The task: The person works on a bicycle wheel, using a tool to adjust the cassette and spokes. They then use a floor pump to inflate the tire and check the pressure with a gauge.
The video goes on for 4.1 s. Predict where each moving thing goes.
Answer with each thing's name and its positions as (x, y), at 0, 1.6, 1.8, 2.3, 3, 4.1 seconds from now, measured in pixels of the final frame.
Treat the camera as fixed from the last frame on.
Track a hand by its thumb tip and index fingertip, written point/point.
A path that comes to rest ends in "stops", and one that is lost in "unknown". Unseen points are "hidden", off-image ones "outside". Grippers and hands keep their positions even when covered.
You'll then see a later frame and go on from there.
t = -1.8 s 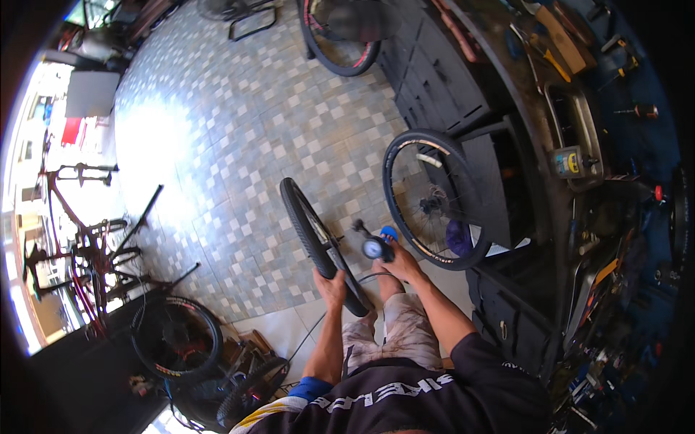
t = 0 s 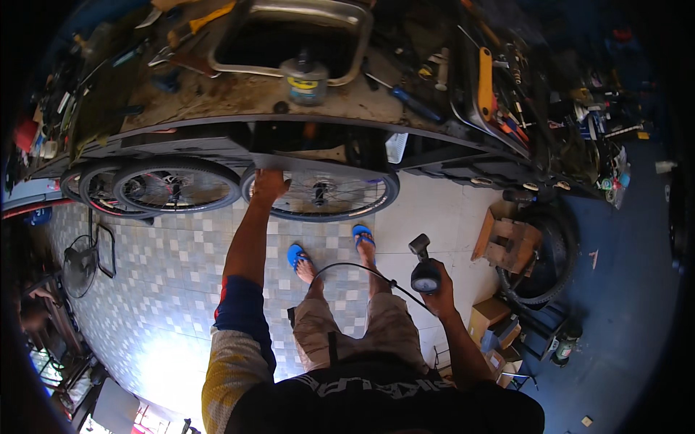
black bicycle wheel with knobby tire: (320, 192) (303, 317) (301, 319) (312, 320) (330, 313) (334, 318)
tire inflator with pressure gauge and hose: (425, 272) (429, 150) (413, 155) stops
left hand: (289, 183)/(280, 167) (291, 332)/(288, 337) (293, 334)/(291, 337) (295, 335)/(305, 334) (352, 333)/(341, 331) (362, 325)/(355, 323)
right hand: (416, 284)/(426, 262) (401, 133)/(413, 121) (394, 159)/(416, 136) (354, 326)/(343, 317) (352, 323)/(342, 320) (360, 317)/(357, 316)

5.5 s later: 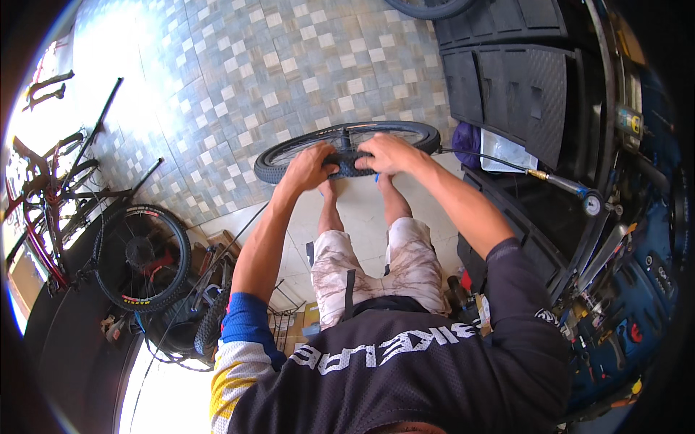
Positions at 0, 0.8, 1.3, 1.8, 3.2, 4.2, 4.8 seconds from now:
black bicycle wheel with knobby tire: (346, 149) (347, 147) (353, 173) (350, 155) (302, 118) (331, 167) (321, 172)
left hand: (337, 168)/(334, 154) (348, 154)/(335, 153) (361, 210)/(349, 218) (343, 165)/(333, 172) (257, 124)/(272, 113) (280, 203)/(316, 207) (276, 248)/(306, 241)
right hand: (358, 166)/(363, 153) (355, 151)/(361, 142) (355, 199)/(371, 209) (343, 164)/(357, 176) (319, 177)/(310, 189) (331, 119)/(321, 146) (335, 59)/(329, 62)

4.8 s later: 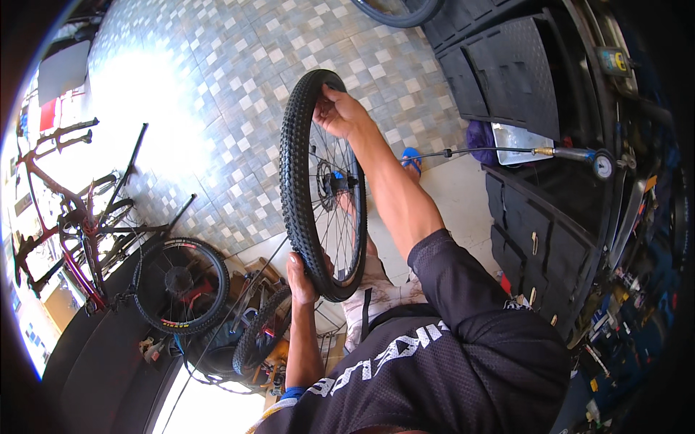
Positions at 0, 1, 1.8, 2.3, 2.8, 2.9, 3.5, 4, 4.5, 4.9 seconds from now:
black bicycle wheel with knobby tire: (325, 184) (313, 181) (315, 161) (335, 141) (329, 146) (326, 148) (327, 148) (357, 168) (317, 162) (318, 175)
left hand: (288, 256)/(320, 250) (285, 208)/(309, 202) (281, 198)/(302, 191) (290, 174)/(308, 176) (273, 156)/(296, 152) (268, 150)/(293, 147) (277, 183)/(301, 176) (309, 179)/(347, 186) (267, 168)/(290, 170) (269, 171)/(297, 178)
right hand: (324, 82)/(318, 85) (314, 222)/(314, 213) (317, 169)/(307, 184) (339, 221)/(323, 191) (344, 273)/(344, 256) (356, 278)/(354, 256) (303, 118)/(295, 131) (357, 117)/(342, 138) (354, 228)/(351, 241) (339, 232)/(335, 262)

